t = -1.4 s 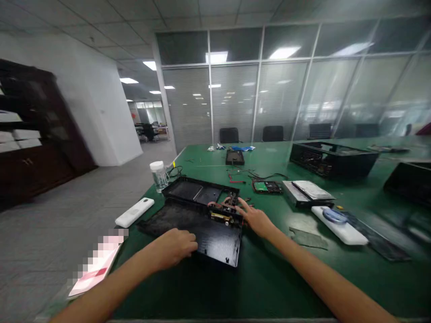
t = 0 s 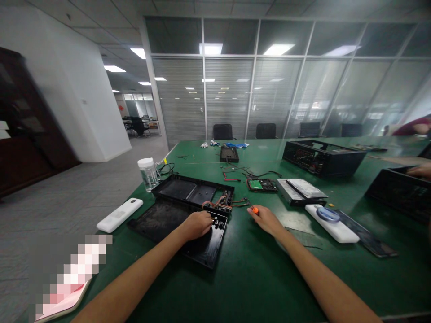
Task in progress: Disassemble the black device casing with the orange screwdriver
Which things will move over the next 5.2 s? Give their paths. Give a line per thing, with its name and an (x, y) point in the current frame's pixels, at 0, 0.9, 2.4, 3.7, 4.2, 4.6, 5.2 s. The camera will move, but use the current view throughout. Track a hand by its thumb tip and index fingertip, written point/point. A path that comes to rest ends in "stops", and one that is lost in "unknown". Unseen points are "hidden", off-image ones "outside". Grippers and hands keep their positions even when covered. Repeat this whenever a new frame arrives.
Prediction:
orange-handled screwdriver: (255, 210) (254, 211) (242, 218) (226, 203) (230, 207) (267, 190) (207, 282)
left hand: (211, 226)/(210, 227) (223, 225)/(222, 229) (220, 227)/(223, 219) (219, 227)/(223, 219) (219, 227)/(223, 221) (220, 232)/(223, 232) (199, 203)/(199, 201)
right hand: (249, 210)/(252, 216) (249, 210)/(254, 218) (249, 210)/(251, 218) (226, 197)/(230, 197) (229, 196)/(236, 200) (275, 194)/(274, 201) (218, 278)/(211, 265)

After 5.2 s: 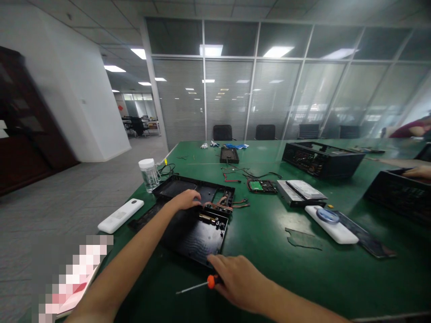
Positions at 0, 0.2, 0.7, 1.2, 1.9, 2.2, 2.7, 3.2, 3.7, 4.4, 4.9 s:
orange-handled screwdriver: (210, 283) (221, 305) (217, 244) (230, 229) (245, 213) (244, 214) (242, 215) (244, 215) (247, 204) (243, 217) (243, 217)
black casing panel with gold strip: (182, 231) (194, 242) (193, 225) (197, 212) (201, 198) stops
black casing panel with ribbon cables: (195, 193) (194, 194) (191, 191) (186, 233) (181, 231) stops
left hand: (201, 205)/(201, 202) (196, 211)/(197, 206) (198, 211)/(200, 208) (184, 265)/(185, 264) (199, 228)/(202, 219) (203, 226)/(205, 225) (210, 223)/(211, 224) (224, 225)/(226, 228) stops
right hand: (221, 280)/(214, 266) (233, 300)/(227, 291) (224, 250)/(224, 245) unknown

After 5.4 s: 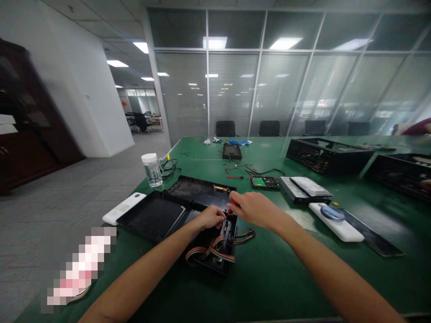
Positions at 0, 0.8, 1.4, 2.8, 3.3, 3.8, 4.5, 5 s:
orange-handled screwdriver: (231, 210) (235, 206) (266, 191) (225, 223) (248, 213) (246, 209) (247, 209) (252, 203)
black casing panel with gold strip: (201, 192) (201, 192) (201, 192) (197, 192) (183, 230) (180, 224) stops
black casing panel with ribbon cables: (181, 223) (182, 223) (181, 224) (200, 216) (193, 188) stops
left hand: (225, 220)/(225, 223) (226, 220)/(226, 223) (214, 214)/(215, 214) (199, 213)/(198, 212) (181, 256)/(181, 257) (208, 232)/(212, 229) (221, 218)/(222, 221) (221, 219)/(221, 222)
right hand: (230, 204)/(234, 202) (235, 198)/(236, 197) (260, 197)/(260, 197) (231, 230)/(229, 227) (252, 211)/(245, 207) (247, 210)/(243, 208) (248, 210)/(245, 209) (252, 205)/(251, 204)

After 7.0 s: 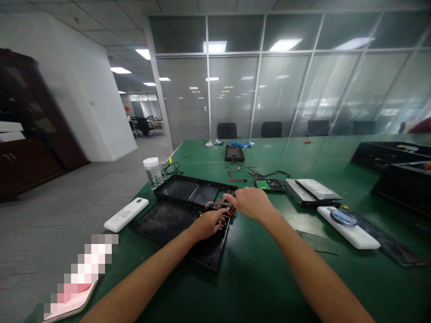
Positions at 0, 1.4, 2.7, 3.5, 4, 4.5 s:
orange-handled screwdriver: (232, 210) (228, 212) (230, 322) (253, 239) (261, 212) (244, 220)
black casing panel with gold strip: (182, 231) (180, 230) (200, 259) (204, 215) (206, 197) (206, 197)
black casing panel with ribbon cables: (196, 192) (196, 192) (195, 194) (201, 223) (189, 240) (183, 231)
left hand: (222, 227)/(228, 212) (221, 227)/(226, 218) (200, 213)/(202, 206) (198, 254)/(202, 259) (183, 275)/(186, 281) (199, 216)/(201, 214)
right hand: (226, 197)/(236, 201) (223, 199)/(231, 201) (242, 322)/(232, 307) unknown

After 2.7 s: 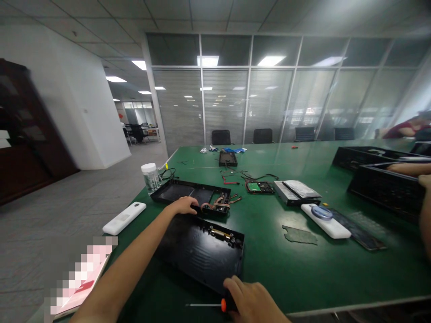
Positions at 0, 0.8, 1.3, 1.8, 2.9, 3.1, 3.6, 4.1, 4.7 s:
orange-handled screwdriver: (223, 305) (244, 235) (251, 211) (236, 218) (243, 212) (242, 213) (245, 207) (247, 214) (239, 217)
black casing panel with gold strip: (197, 251) (199, 213) (201, 198) stops
black casing panel with ribbon cables: (191, 196) (197, 217) (187, 235) (181, 229) stops
left hand: (196, 213)/(198, 207) (195, 244)/(198, 248) (181, 267)/(183, 272) (195, 216)/(197, 215) (220, 223)/(224, 223) stops

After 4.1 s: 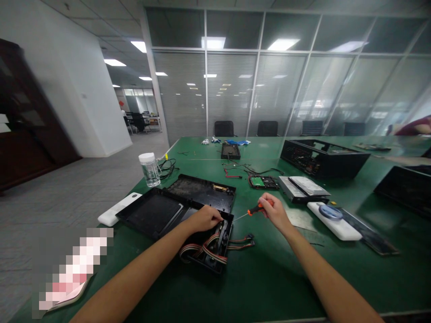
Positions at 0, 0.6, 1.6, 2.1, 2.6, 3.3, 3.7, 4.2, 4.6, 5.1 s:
orange-handled screwdriver: (251, 212) (241, 214) (223, 205) (225, 206) (226, 208) (248, 196) (218, 301) (234, 315) (222, 233) (232, 206)
black casing panel with gold strip: (201, 191) (201, 191) (201, 191) (201, 191) (201, 191) (201, 191) (202, 189) (201, 191) (202, 188) (180, 227)
black casing panel with ribbon cables: (179, 221) (179, 222) (179, 220) (180, 221) (179, 221) (177, 221) (178, 222) (191, 238) (191, 217) (189, 192)
left hand: (220, 221)/(224, 223) (221, 221)/(224, 221) (220, 222)/(224, 222) (220, 221)/(224, 223) (220, 221)/(224, 222) (202, 212)/(204, 213) (199, 206)/(202, 204) (203, 207)/(206, 205) (199, 205)/(200, 204) (179, 248)/(180, 253)
right hand: (258, 199)/(259, 205) (250, 207)/(250, 212) (218, 194)/(224, 194) (221, 195)/(229, 195) (223, 198)/(234, 201) (246, 209)/(248, 207) (224, 292)/(213, 271) (240, 307)/(235, 295) (228, 238)/(223, 229) (239, 216)/(227, 210)

